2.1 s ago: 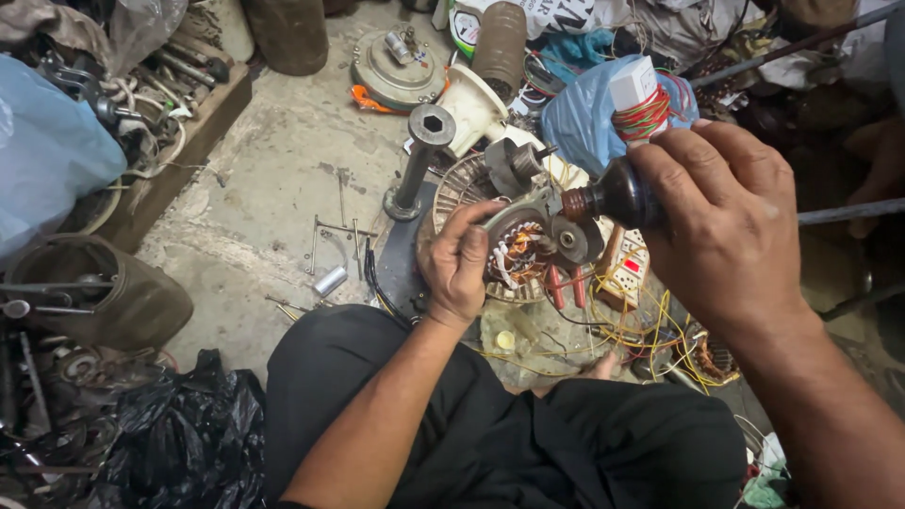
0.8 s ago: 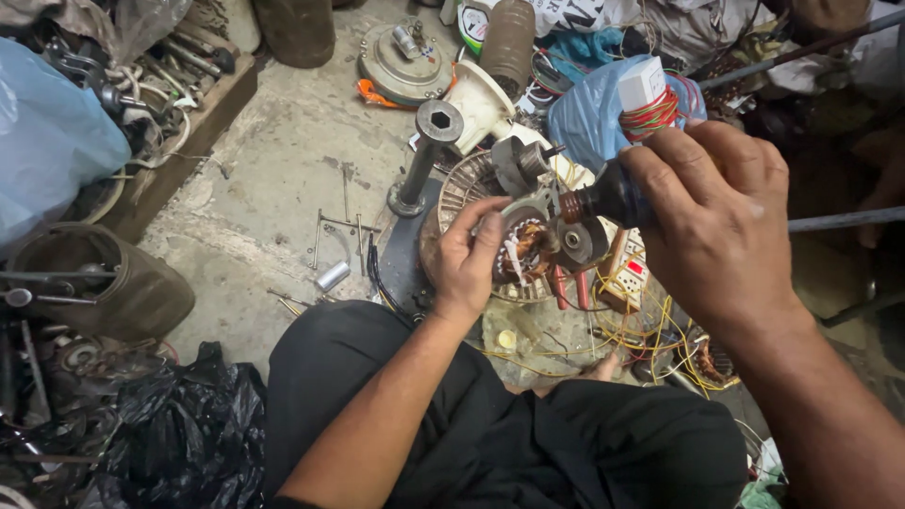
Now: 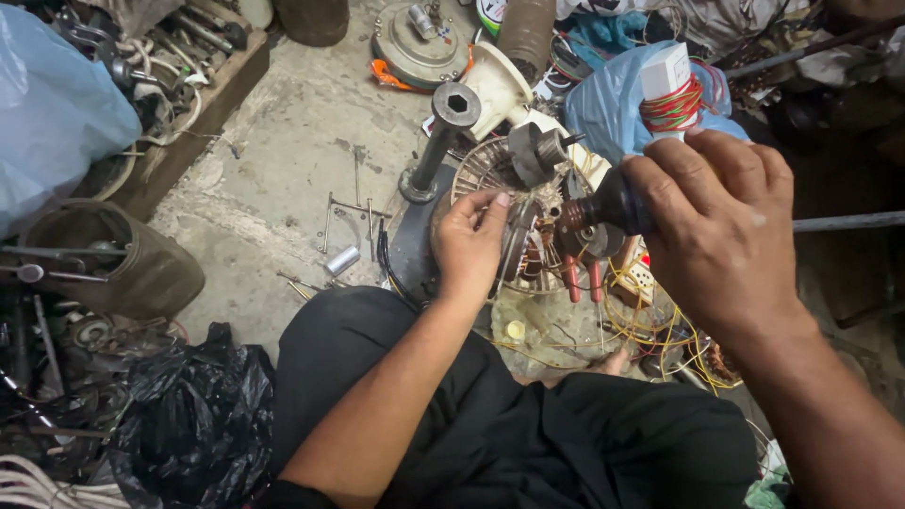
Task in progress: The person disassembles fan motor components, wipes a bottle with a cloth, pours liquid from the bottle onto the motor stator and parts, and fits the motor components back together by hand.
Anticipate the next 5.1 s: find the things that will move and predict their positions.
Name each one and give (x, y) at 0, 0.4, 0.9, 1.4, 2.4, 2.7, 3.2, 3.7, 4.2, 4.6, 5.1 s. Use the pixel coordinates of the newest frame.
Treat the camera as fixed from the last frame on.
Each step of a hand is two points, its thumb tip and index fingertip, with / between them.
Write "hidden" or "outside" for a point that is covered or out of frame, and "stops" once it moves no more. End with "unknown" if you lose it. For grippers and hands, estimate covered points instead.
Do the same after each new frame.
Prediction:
fan motor stator with copper windings: (519, 240) (516, 240) (516, 239) (518, 239) (529, 238) (532, 242) (520, 243) (525, 212) (517, 219) (525, 235) (526, 241)
brown bottle with blue label: (629, 201) (628, 196) (630, 195) (629, 196) (621, 258) (645, 302) (659, 323) (656, 328) (658, 283) (645, 219) (627, 217)
left hand: (504, 199)/(505, 193) (501, 200)/(501, 196) (500, 198)/(500, 192) (498, 197)/(497, 192) (506, 207)/(511, 197) (516, 226)/(523, 198) (498, 208)/(508, 189) (508, 206)/(496, 189) (501, 202)/(498, 180) (504, 200)/(511, 192) (504, 204)/(510, 194)
right hand: (646, 198)/(633, 163) (650, 188)/(633, 155) (659, 197)/(638, 158) (661, 196)/(636, 160) (608, 290)/(652, 236) (609, 320)/(669, 277) (618, 334)/(683, 299) (620, 340)/(672, 307) (623, 309)/(680, 254) (632, 252)/(659, 183) (640, 251)/(637, 179)

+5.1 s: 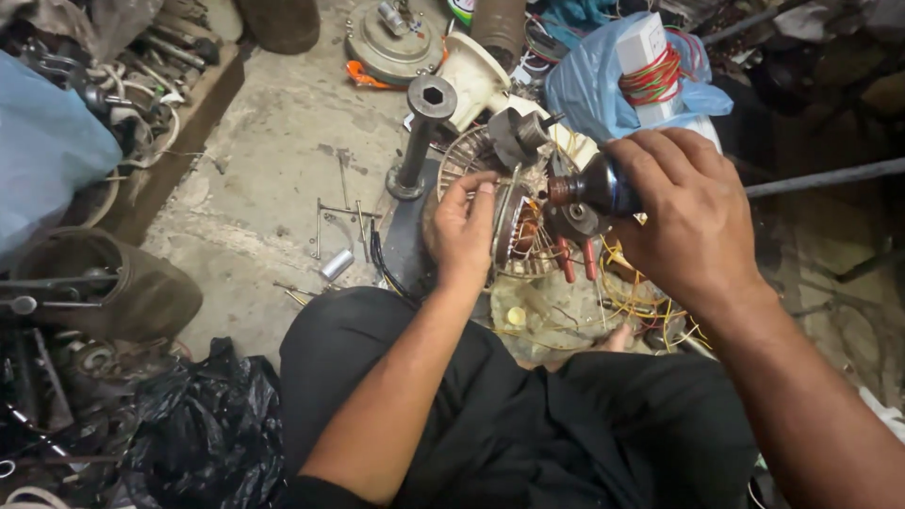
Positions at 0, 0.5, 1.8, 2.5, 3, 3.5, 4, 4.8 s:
fan motor stator with copper windings: (513, 222) (515, 224) (509, 219) (509, 215) (510, 219) (511, 219) (509, 215) (506, 204)
brown bottle with blue label: (608, 187) (607, 183) (607, 187) (608, 178) (610, 176) (603, 166) (601, 176) (605, 180)
left hand: (488, 186)/(494, 176) (490, 184)/(496, 175) (485, 182)/(490, 176) (484, 181)/(489, 175) (485, 182)/(491, 175) (487, 184)/(494, 178) (483, 180)/(490, 174) (494, 189)/(486, 157)
right hand: (626, 221)/(615, 146) (618, 213)/(606, 147) (624, 190)/(608, 149) (629, 196)/(612, 139) (624, 185)/(611, 137) (629, 186)/(604, 128) (617, 188)/(598, 134) (616, 183)/(605, 142)

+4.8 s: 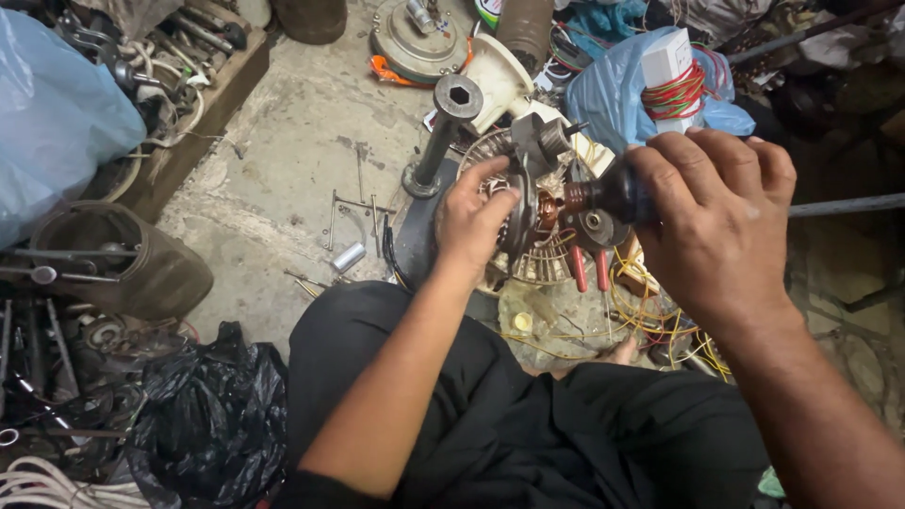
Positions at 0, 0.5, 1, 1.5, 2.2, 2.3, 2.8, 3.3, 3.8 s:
brown bottle with blue label: (631, 191) (631, 192) (630, 183) (617, 206) (632, 179) (630, 181) (630, 186) (628, 187) (628, 179)
right hand: (641, 195)/(635, 154) (630, 212)/(636, 152) (638, 187)/(635, 141) (624, 227)/(623, 173) (655, 195)/(636, 141) (651, 191)/(633, 141) (648, 181)/(633, 150) (652, 189)/(630, 152) (648, 174)/(631, 141)

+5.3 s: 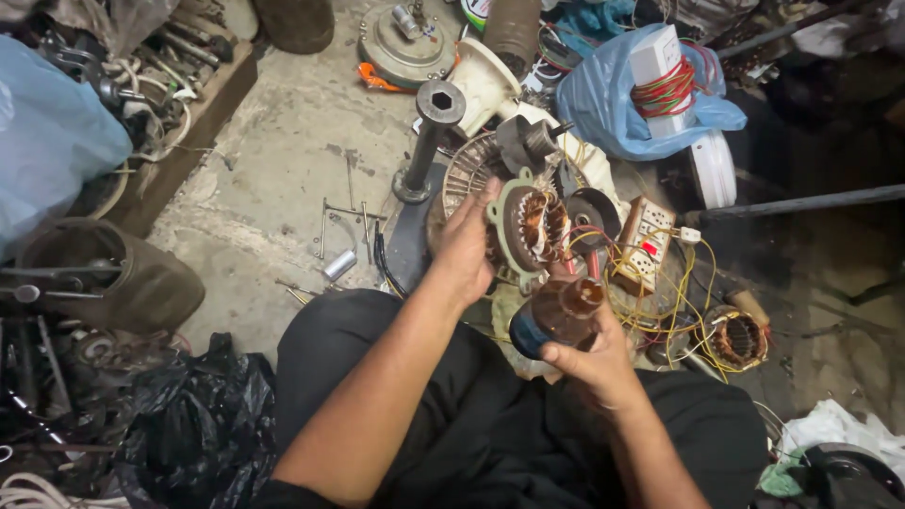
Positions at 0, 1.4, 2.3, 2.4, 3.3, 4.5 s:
fan motor stator with copper windings: (529, 229) (506, 222) stops
brown bottle with blue label: (554, 318) (609, 188) (598, 185) (596, 185) (592, 188) (592, 199)
left hand: (487, 186)/(508, 185) (489, 198)/(489, 182) stops
right hand: (542, 350)/(559, 275) (602, 227)/(619, 151) (605, 215)/(598, 151) (608, 214)/(597, 150) (609, 211)/(594, 153) (615, 214)/(596, 163)

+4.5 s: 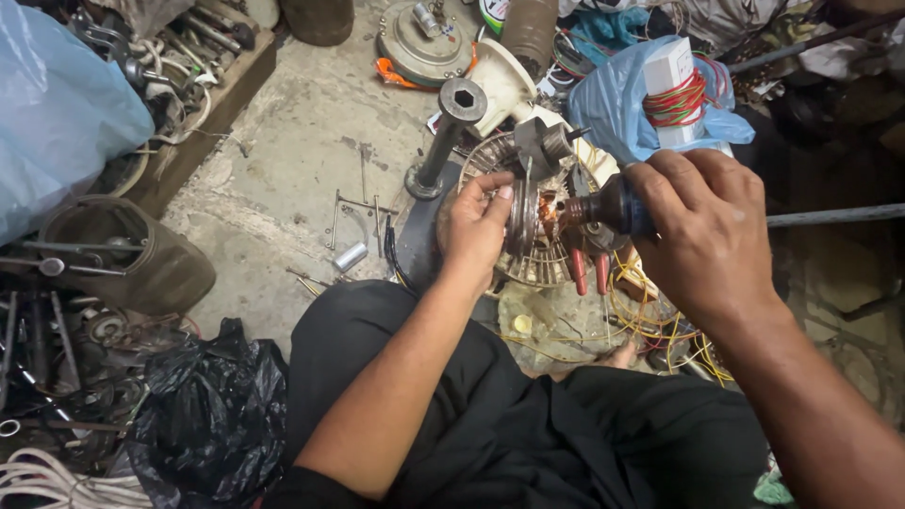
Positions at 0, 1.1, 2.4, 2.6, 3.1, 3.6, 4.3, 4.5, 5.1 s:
fan motor stator with copper windings: (523, 218) (522, 216) (517, 214) (514, 212) (516, 202) (504, 208) (501, 223) stops
brown bottle with blue label: (624, 205) (616, 204) (611, 196) (599, 195) (613, 237) (641, 316) (587, 284) (574, 251) (587, 231)
left hand: (510, 192)/(512, 180) (505, 191)/(505, 181) (485, 183)/(494, 178) (478, 181)/(486, 178) (469, 178)/(487, 168) (440, 166)/(496, 161) (456, 172)/(498, 175) (455, 175)/(493, 173) (453, 164)/(477, 197)
right hand: (645, 222)/(633, 169) (637, 218)/(625, 167) (642, 213)/(619, 164) (618, 202)/(610, 164) (585, 256)/(647, 218) (605, 322)/(650, 300) (559, 294)/(600, 265) (540, 262)/(582, 237) (601, 274)/(640, 237)

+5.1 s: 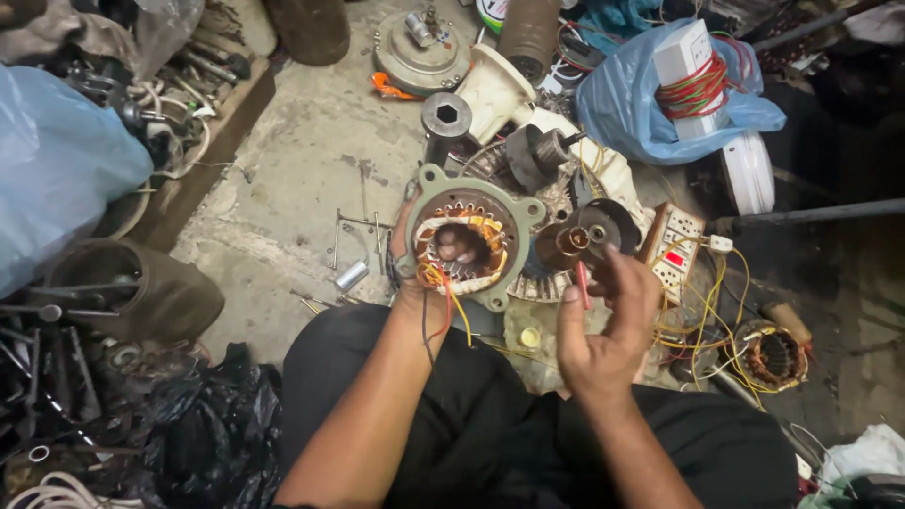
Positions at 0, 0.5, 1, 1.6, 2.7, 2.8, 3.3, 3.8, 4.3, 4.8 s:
fan motor stator with copper windings: (465, 240) (477, 240) (478, 237) (474, 229) (468, 223) (465, 219) (460, 213) (467, 223) (473, 236) (472, 235)
left hand: (418, 186)/(440, 219) (424, 193)/(458, 210) (425, 193)/(471, 183) (420, 193)/(470, 186) (417, 195)/(458, 180) (409, 199)/(448, 179) (406, 198)/(449, 172) (421, 194)/(466, 180) (434, 198)/(436, 180) (430, 207)/(447, 187)
right hand: (575, 289)/(611, 250) (554, 291)/(532, 227) (469, 305)/(549, 217) (445, 267)/(510, 204) (531, 243)/(537, 233) (521, 238)/(523, 227) (470, 259)/(515, 201) (475, 268)/(505, 204) (596, 225)/(625, 175) (558, 291)/(527, 237)

